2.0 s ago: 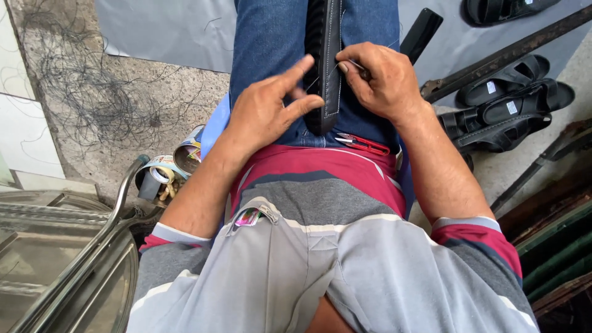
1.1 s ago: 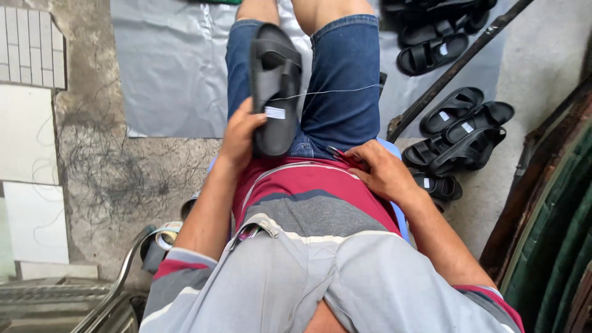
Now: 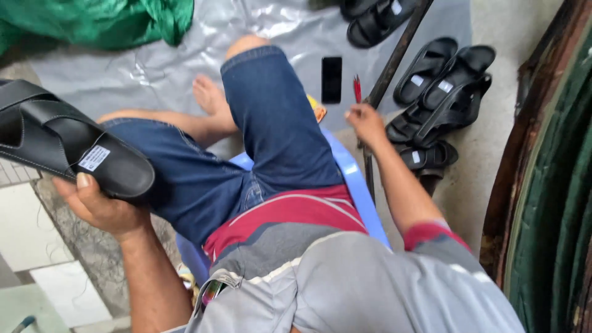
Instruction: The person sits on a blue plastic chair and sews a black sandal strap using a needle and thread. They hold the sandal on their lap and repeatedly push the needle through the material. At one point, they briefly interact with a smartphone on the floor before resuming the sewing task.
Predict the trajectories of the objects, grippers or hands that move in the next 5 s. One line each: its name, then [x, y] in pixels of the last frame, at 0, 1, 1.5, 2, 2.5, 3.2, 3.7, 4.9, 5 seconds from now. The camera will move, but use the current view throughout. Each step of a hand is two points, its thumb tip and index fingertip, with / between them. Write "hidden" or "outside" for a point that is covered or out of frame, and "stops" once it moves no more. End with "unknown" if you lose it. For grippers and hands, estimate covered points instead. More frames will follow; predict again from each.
black sandal with white stitching: [60, 137] [62, 7] outside outside outside outside outside outside hidden
left hand: [86, 177]/[71, 147] [45, 8]/[37, 13] outside outside unknown
right hand: [347, 114]/[352, 108] [357, 135]/[378, 141] [370, 30]/[380, 55] outside outside outside outside outside outside

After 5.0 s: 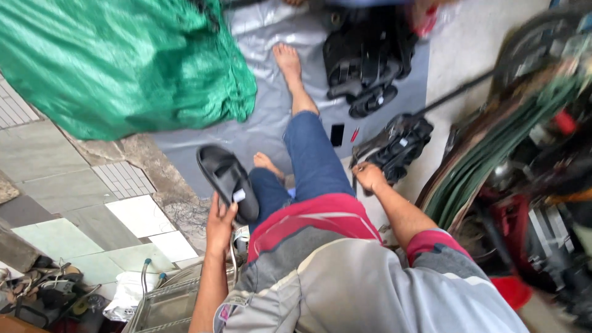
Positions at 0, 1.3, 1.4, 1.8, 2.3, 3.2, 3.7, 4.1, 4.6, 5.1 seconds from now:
black sandal with white stitching: [228, 183] [260, 193] [266, 208] [287, 228] [289, 220] [291, 218] stops
stitching awl needle: hidden hidden hidden [301, 239] [307, 235] [318, 226] [300, 229] [295, 227] stops
white sewing thread: hidden [266, 199] [270, 214] [289, 235] [324, 209] [282, 231] [290, 228] stops
left hand: [237, 199]/[215, 188] [258, 209]/[242, 196] [269, 220]/[249, 217] [295, 237]/[277, 242] [296, 236]/[282, 230] [259, 236]/[263, 237] [293, 235]/[287, 229] stops
right hand: [356, 168]/[357, 170] [327, 175]/[327, 172] [314, 193]/[312, 192] [296, 240]/[292, 236] [348, 217]/[347, 210] [313, 229]/[309, 225] [305, 230]/[296, 228] [303, 226]/[296, 228] stops

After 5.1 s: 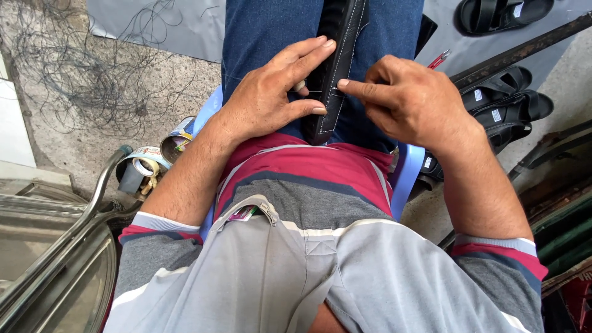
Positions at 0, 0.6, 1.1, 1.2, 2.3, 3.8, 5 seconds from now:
stitching awl needle: [339, 89] [335, 89] [334, 88] [334, 88] [337, 90] [372, 90] hidden
white sewing thread: [315, 93] [315, 93] [315, 93] [315, 93] [316, 91] [360, 98] [368, 90]
left hand: [321, 112]/[330, 48] [324, 112]/[332, 50] [328, 115]/[337, 48] [331, 115]/[339, 48] [309, 99]/[309, 70] [348, 111]/[355, 80] [322, 114]/[327, 109]
right hand: [368, 97]/[341, 82] [358, 99]/[337, 84] [345, 88]/[339, 86] [345, 88]/[340, 87] [348, 100]/[339, 86] [403, 109]/[380, 81] [585, 57]/[584, 71]

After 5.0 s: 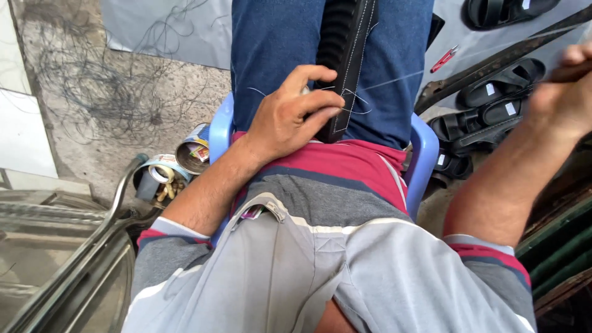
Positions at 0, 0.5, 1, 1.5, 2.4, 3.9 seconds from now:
stitching awl needle: hidden [387, 91] [383, 86] [388, 91] [351, 82] [349, 81]
white sewing thread: [379, 85] [350, 92] [335, 86] [353, 82] [340, 96] [340, 96]
left hand: [335, 109]/[340, 105] [309, 104]/[316, 83] [334, 119]/[335, 71] [319, 99]/[335, 72] [332, 104]/[341, 48] [342, 108]/[350, 47]
right hand: outside [365, 76]/[366, 73] [361, 70]/[360, 65] [363, 77]/[363, 72] [379, 89]/[354, 77] [366, 82]/[354, 79]

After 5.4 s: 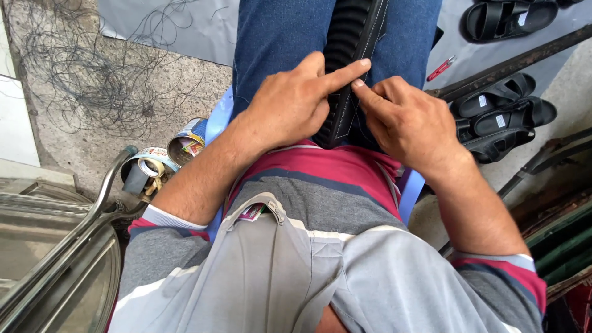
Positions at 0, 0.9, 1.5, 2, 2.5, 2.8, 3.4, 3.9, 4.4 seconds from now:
stitching awl needle: hidden [398, 108] [375, 115] [382, 104] [389, 91] [390, 94] [400, 108] [360, 86] [357, 83]
white sewing thread: hidden [359, 91] [344, 106] [353, 101] [346, 90] [347, 83] [321, 88] [351, 96] [351, 96]
left hand: [318, 97]/[364, 62] [353, 97]/[360, 91] [337, 120]/[342, 117] [317, 93]/[329, 66] [326, 136]/[331, 142] [340, 140]/[348, 84] [258, 59]/[272, 56] [341, 106]/[356, 45] [341, 103]/[353, 48]
right hand: [370, 106]/[357, 82] [371, 106]/[367, 97] [351, 126]/[352, 120] [525, 69]/[522, 49] [361, 79]/[362, 73] [364, 80]/[363, 73] [390, 124]/[391, 84] [387, 94]/[365, 82] [390, 94]/[361, 79]

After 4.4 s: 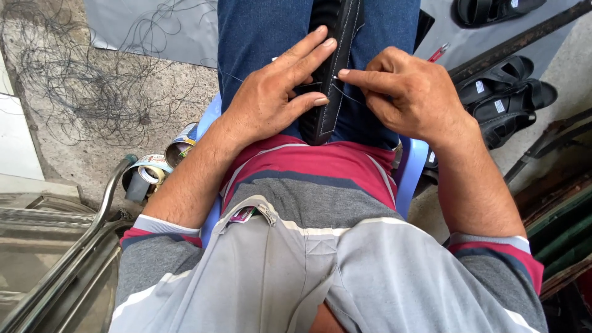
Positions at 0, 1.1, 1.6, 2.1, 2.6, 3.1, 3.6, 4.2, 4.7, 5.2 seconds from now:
stitching awl needle: [339, 79] [341, 76] [340, 75] [336, 75] [385, 64] [403, 101] [371, 103] [373, 89] [375, 77] [377, 87]
white sewing thread: [344, 93] [344, 93] [317, 89] [324, 66] [356, 67] [360, 81] [347, 85] [352, 83] [336, 78] [336, 73]
left hand: [325, 100]/[330, 44] [343, 102]/[343, 33] [275, 101]/[277, 99] [309, 81]/[309, 54] [315, 81]/[344, 45] [348, 92]/[350, 84] [332, 102]/[335, 92] [307, 93]/[311, 45] [306, 152]/[320, 162] [308, 89]/[323, 62]
right hand: [374, 88]/[342, 74] [353, 74]/[345, 74] [357, 80]/[346, 73] [354, 87]/[340, 71] [417, 86]/[388, 53] [375, 115]/[387, 42] [346, 100]/[353, 100] [464, 51]/[462, 35] [353, 64]/[356, 59] [355, 71]/[356, 69]

